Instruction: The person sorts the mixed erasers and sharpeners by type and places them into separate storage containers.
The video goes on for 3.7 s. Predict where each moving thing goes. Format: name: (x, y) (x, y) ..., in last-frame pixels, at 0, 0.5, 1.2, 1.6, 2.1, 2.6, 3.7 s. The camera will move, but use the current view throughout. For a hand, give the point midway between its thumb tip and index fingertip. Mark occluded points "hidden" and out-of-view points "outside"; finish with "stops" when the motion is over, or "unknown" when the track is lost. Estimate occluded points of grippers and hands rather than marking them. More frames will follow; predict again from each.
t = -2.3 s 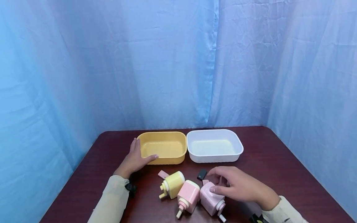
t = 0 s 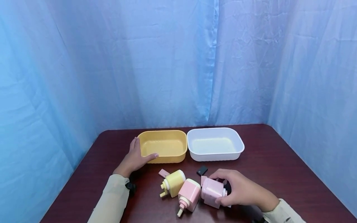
lilac pencil sharpener: (213, 192) (213, 192) (213, 190) (213, 185) (210, 177) (203, 168) (187, 149)
right hand: (215, 190) (215, 194) (216, 189) (217, 184) (214, 176) (207, 167) (191, 148)

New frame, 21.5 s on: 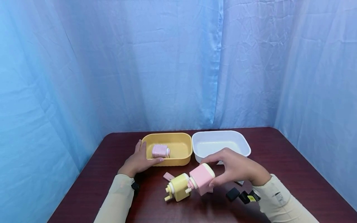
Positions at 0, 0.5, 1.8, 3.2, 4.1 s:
pink and cream pencil sharpener: (201, 178) (201, 172) (197, 159) (190, 142) (183, 139)
right hand: (207, 175) (206, 169) (202, 157) (195, 140) (189, 137)

